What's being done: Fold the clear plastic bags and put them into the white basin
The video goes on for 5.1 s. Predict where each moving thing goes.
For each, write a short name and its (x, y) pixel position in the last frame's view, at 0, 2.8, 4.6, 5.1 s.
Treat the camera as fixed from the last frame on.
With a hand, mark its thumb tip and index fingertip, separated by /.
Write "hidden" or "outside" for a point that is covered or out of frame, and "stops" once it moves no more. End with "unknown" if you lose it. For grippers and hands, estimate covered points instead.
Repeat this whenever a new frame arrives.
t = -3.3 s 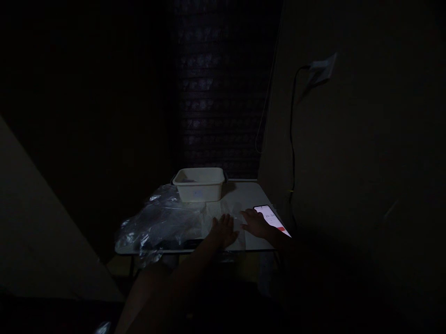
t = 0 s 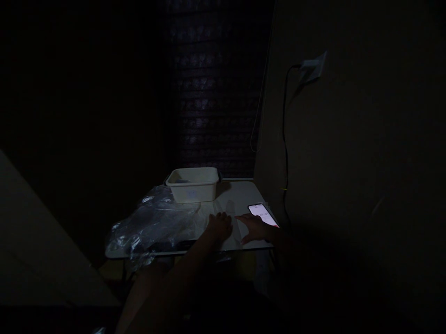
clear plastic bag: (232, 225) (218, 226) (223, 226) (222, 226)
left hand: (232, 227)/(231, 220) (208, 220)/(205, 226) (212, 231)/(211, 222) (217, 230)/(215, 218)
right hand: (241, 241)/(235, 218) (225, 230)/(216, 227) (237, 214)/(235, 214) (213, 227)/(216, 216)

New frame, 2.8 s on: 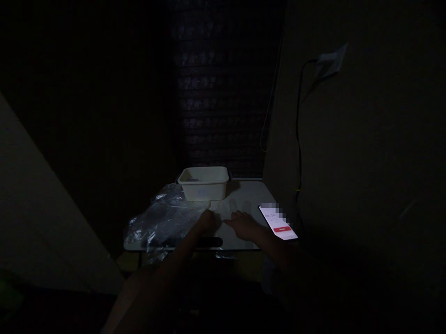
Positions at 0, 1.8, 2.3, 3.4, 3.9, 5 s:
clear plastic bag: (229, 224) (234, 224) (232, 224) (235, 224) (238, 224) (232, 220)
left hand: (218, 218)/(216, 224) (223, 229)/(222, 219) (227, 228)/(226, 216) (230, 234)/(227, 217) (228, 246)/(232, 245) (218, 225)/(219, 228)
right hand: (236, 228)/(226, 224) (248, 213)/(246, 212) (224, 224)/(227, 214) (244, 220)/(241, 211) (264, 262)/(249, 235) (246, 222)/(245, 224)

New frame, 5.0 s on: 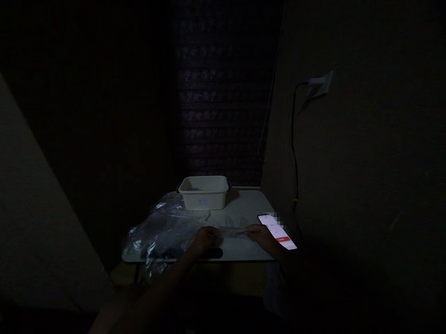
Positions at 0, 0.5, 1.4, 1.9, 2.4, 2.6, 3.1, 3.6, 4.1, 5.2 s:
left hand: (218, 236)/(218, 239) (213, 236)/(212, 231) (212, 240)/(212, 233) (214, 240)/(213, 235) (221, 235)/(222, 230) (230, 238)/(227, 228) (232, 238)/(227, 226) (229, 234)/(223, 222) (229, 236)/(220, 224) (232, 239)/(231, 233)
right hand: (245, 233)/(245, 234) (242, 231)/(242, 229) (244, 236)/(244, 235) (246, 238)/(244, 230) (247, 239)/(242, 234) (247, 236)/(243, 232) (231, 236)/(231, 226) (233, 232)/(233, 222) (232, 237)/(234, 224) (236, 226)/(236, 215)

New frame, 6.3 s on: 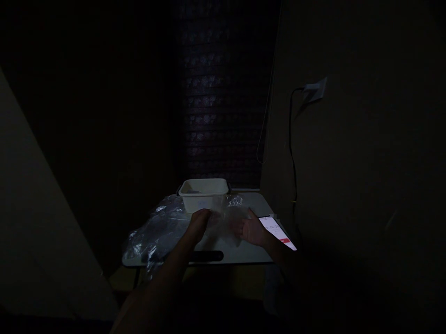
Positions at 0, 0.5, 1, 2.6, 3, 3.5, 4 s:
clear plastic bag: (224, 223) (227, 234) (226, 228) (234, 234) stops
left hand: (211, 212)/(215, 213) (219, 227)/(222, 226) (217, 223)/(220, 222) unknown
right hand: (247, 210)/(234, 219) (239, 224)/(234, 223) (240, 223)/(238, 224) (250, 223)/(248, 219) (233, 234)/(227, 226) (228, 242)/(224, 232) (236, 236)/(234, 226)

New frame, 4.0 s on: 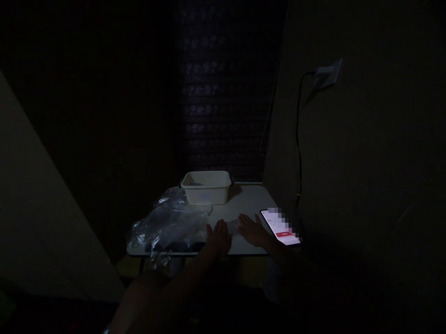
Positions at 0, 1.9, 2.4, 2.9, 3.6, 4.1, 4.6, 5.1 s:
left hand: (230, 234)/(226, 224) (229, 226)/(229, 223) (230, 240)/(228, 230) (232, 223)/(232, 225) (231, 222)/(229, 223) (227, 221)/(229, 220) stops
right hand: (238, 228)/(237, 219) (245, 218)/(245, 214) unknown

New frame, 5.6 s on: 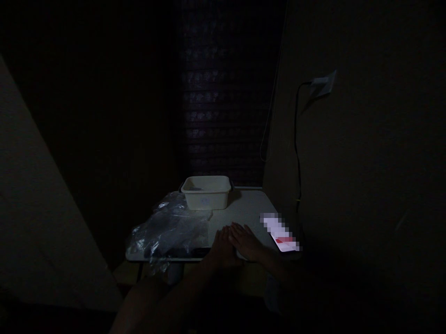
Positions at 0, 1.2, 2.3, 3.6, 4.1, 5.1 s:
clear plastic bag: (235, 247) (235, 248) (221, 214) (234, 240) (234, 239) (232, 236)
left hand: (245, 264)/(237, 231) (248, 263)/(239, 234) (217, 226)/(212, 215) (249, 255)/(242, 230) (242, 245)/(238, 226) (243, 244)/(237, 227)
right hand: (231, 241)/(226, 230) (233, 243)/(229, 233) (235, 215)/(228, 208) (235, 241)/(231, 232) (232, 237)/(232, 226) (233, 233)/(228, 227)

